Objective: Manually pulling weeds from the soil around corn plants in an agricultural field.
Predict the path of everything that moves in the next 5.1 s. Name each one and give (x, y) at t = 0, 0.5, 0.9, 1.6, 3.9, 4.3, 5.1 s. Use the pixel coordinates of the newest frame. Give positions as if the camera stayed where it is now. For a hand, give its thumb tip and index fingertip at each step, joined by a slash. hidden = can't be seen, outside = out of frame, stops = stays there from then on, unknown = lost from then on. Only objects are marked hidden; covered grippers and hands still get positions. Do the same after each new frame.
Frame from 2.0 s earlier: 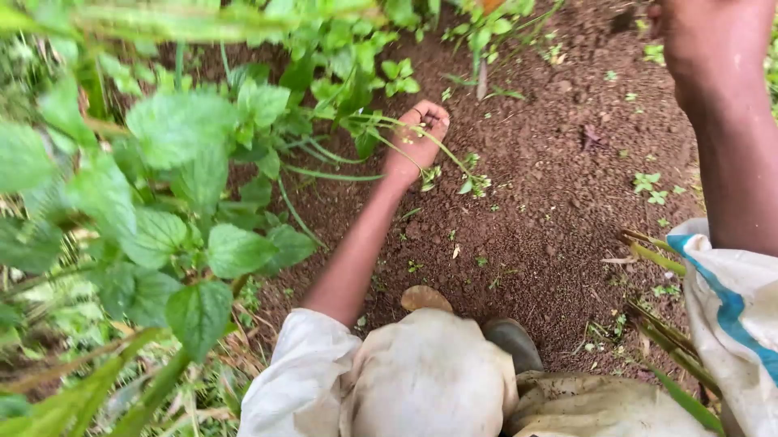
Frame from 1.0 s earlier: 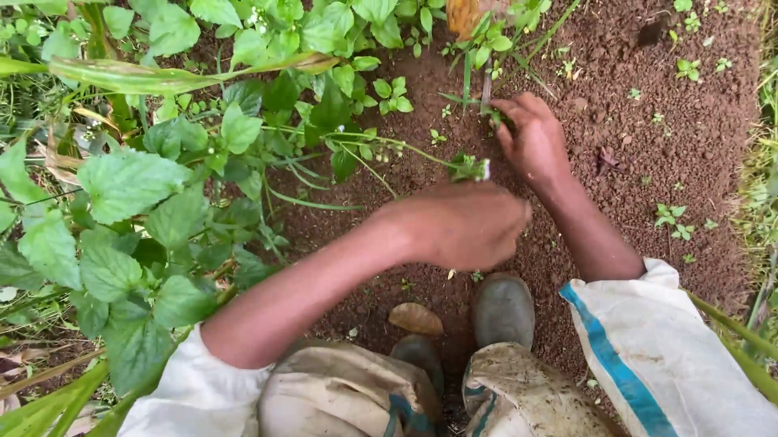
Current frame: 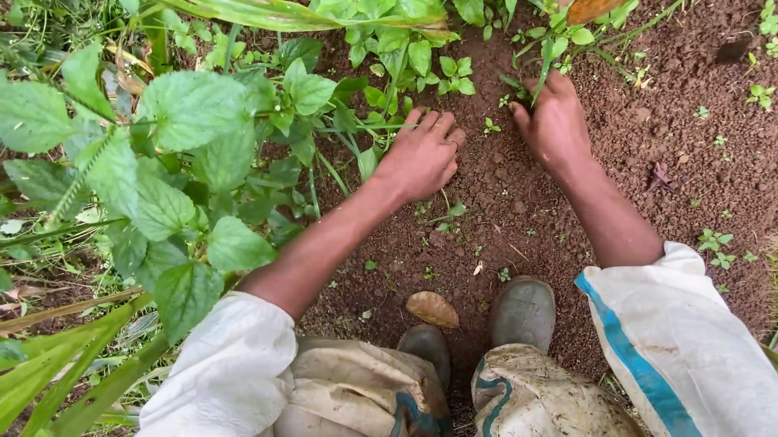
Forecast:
bunch of small leafy weeds and grass: (525, 95) (527, 80) (513, 97) (493, 121) hidden (497, 124) (461, 79)
left hand: (453, 166)/(460, 132) (448, 171)/(456, 143) (447, 170)/(455, 145) (443, 167)/(447, 150) (433, 170)/(436, 155) (431, 177)/(437, 144) (409, 167)/(409, 129)
right hand: (516, 111)/(532, 88) (524, 90)/(514, 88) (519, 108)/(515, 94) (497, 135)/(496, 124) unknown

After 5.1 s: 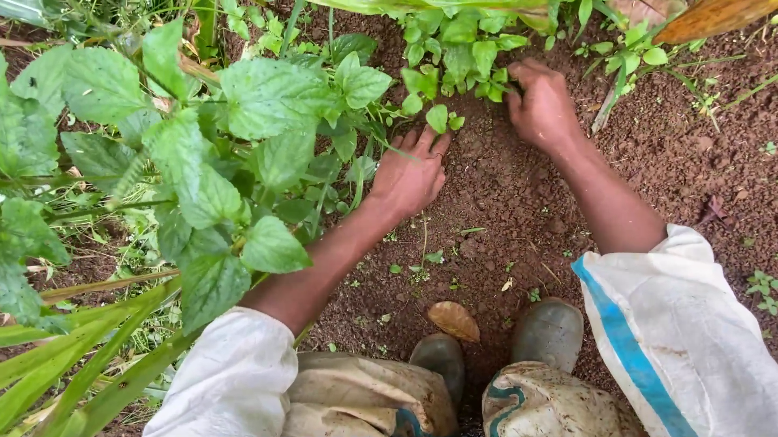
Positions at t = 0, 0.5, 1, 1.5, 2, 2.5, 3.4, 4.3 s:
bunch of small leafy weeds and grass: (508, 87) (471, 120) (459, 121) (462, 124) (507, 113) (501, 121) (526, 127) (535, 114)
left hand: (442, 172)/(447, 133) (439, 173)/(444, 146) (439, 175)/(451, 152) (439, 165)/(454, 149) (378, 137)/(363, 81) (342, 136)/(360, 118) (357, 158)/(360, 147) (363, 180)/(365, 192)
right hand: (518, 99)/(508, 86) (495, 130)/(484, 117) (490, 142)/(472, 120) (486, 149)/(467, 129) (514, 147)/(513, 117) (511, 149)/(503, 131) (532, 154)/(524, 137) (534, 154)/(527, 140)

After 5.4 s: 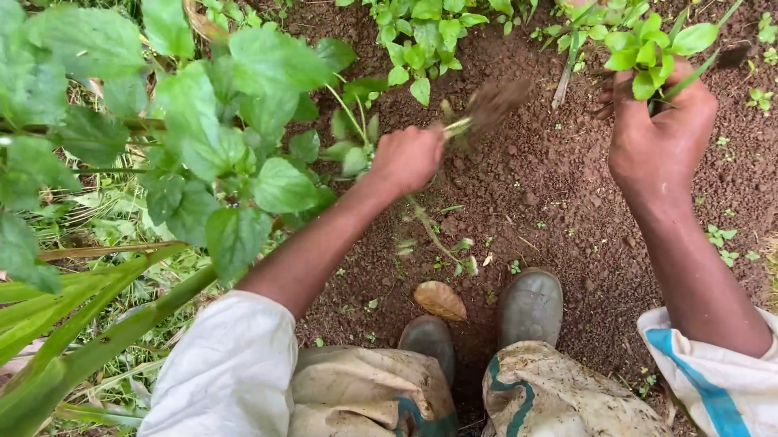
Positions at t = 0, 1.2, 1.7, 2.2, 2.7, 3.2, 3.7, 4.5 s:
bunch of small leafy weeds and grass: (656, 55) (475, 134) (450, 154) (541, 81) (536, 89) (535, 89) (517, 93) (482, 109)
left hand: (434, 146)/(438, 149) (425, 157)/(427, 149) (425, 160)/(424, 146) (370, 140)/(363, 117) (367, 161)/(373, 155) (359, 126)/(376, 130) (352, 116)/(351, 97) (412, 124)/(416, 116)
right hand: (626, 72)/(612, 79) (496, 149)/(488, 142) (477, 166)/(468, 157) (547, 109)/(541, 104) (533, 117)/(547, 130) (531, 118)/(543, 131) (516, 122)/(525, 126) (498, 142)/(482, 127)

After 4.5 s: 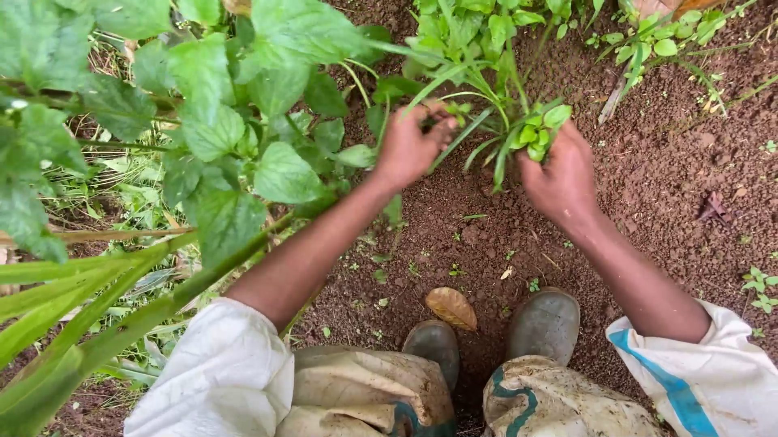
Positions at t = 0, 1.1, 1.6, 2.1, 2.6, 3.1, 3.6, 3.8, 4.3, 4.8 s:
bunch of small leafy weeds and grass: (523, 121) (499, 153) (554, 113) (555, 112) (555, 110) (548, 114) (541, 125) (542, 127) (522, 128) (634, 114)
tall broad-leaved weed: (213, 115) (213, 115) (213, 115) (213, 115) (213, 115) (163, 172) (166, 208) (156, 218) (124, 290) (221, 274)
trailing weed with small pale flowers: (359, 79) (359, 79) (359, 79) (296, 82) (342, 90) stops
left hand: (446, 132)/(452, 124) (460, 172)/(469, 154) (452, 192)/(447, 124) (293, 81)/(294, 75) (324, 146)/(304, 100) (307, 160)/(296, 169) (304, 177)/(287, 199) (311, 183)/(291, 207) (307, 201)/(296, 223) (410, 135)/(408, 126)
right hand: (535, 159)/(519, 140) (481, 186)/(496, 160) (533, 147)/(534, 138) (541, 154)/(565, 141) (540, 154)/(556, 146) (536, 157)/(550, 149) (528, 169)/(559, 151) (526, 172)/(554, 158) (509, 164)/(529, 158) (593, 124)/(598, 116)

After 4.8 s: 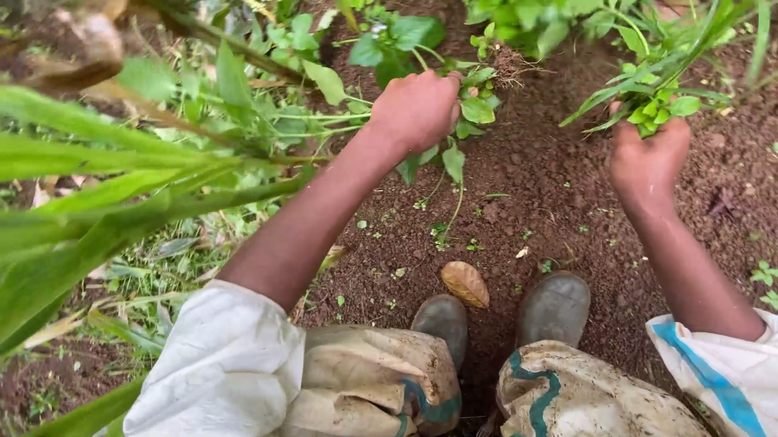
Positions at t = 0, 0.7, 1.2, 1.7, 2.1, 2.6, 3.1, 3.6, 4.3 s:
bunch of small leafy weeds and grass: (650, 95) (689, 136) (640, 135) (641, 120) (653, 114) (622, 109) (540, 114) (518, 118) (482, 132)
tall broad-leaved weed: (316, 119) (379, 141) (376, 113) (365, 125) (378, 107) (397, 74) (456, 110) (471, 116) (445, 154)
left hand: (451, 99)/(448, 95) (480, 130)/(491, 119) (486, 174)/(493, 117) (438, 171)/(449, 178) (447, 108)/(458, 117) (445, 55)/(480, 37) (473, 23)/(476, 34) (493, 14)/(492, 55) (489, 117)/(455, 69)
right hand: (614, 103)/(619, 97) (652, 164)/(664, 162) (605, 146)/(599, 156) (612, 131)/(605, 136) (619, 114)/(619, 108) (586, 114)/(584, 129) (518, 136)/(513, 139) (476, 147)/(473, 147) (460, 172)/(484, 196)

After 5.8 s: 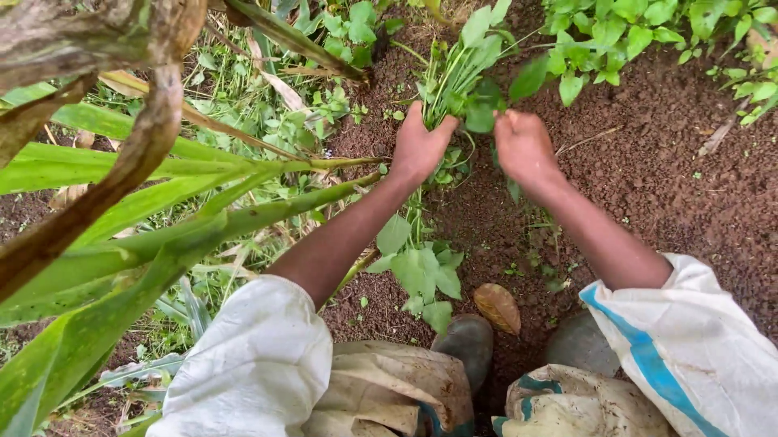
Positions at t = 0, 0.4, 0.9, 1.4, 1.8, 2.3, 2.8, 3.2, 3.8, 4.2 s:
bunch of small leafy weeds and grass: (440, 103) (436, 103) (553, 145) (529, 186) (495, 225) (496, 214) (484, 218) (481, 218) (489, 215) (486, 239)
tall broad-leaved weed: (419, 206) (419, 213) (491, 227) (459, 238) (424, 241) (416, 231) (410, 235) (406, 234) (399, 235) (398, 246)
trailing weed with small pale flowers: (492, 103) (545, 182) (457, 51) stops
left hand: (458, 117)/(423, 100) (453, 117)/(423, 112) (544, 171)/(536, 147) (516, 221)/(517, 211) (485, 241)/(485, 218) (478, 236)/(476, 215) (480, 239)/(485, 208) (479, 236)/(474, 220) (477, 237)/(475, 216) (471, 253)/(468, 242)
right hand: (502, 124)/(495, 131) (534, 150)/(524, 180) (617, 132)/(599, 129) (598, 108)/(629, 56) (455, 174)/(455, 151) (456, 143)/(455, 140) (394, 103)/(400, 114) (397, 119)/(385, 112) (401, 76)/(404, 86) (408, 168)/(402, 166)

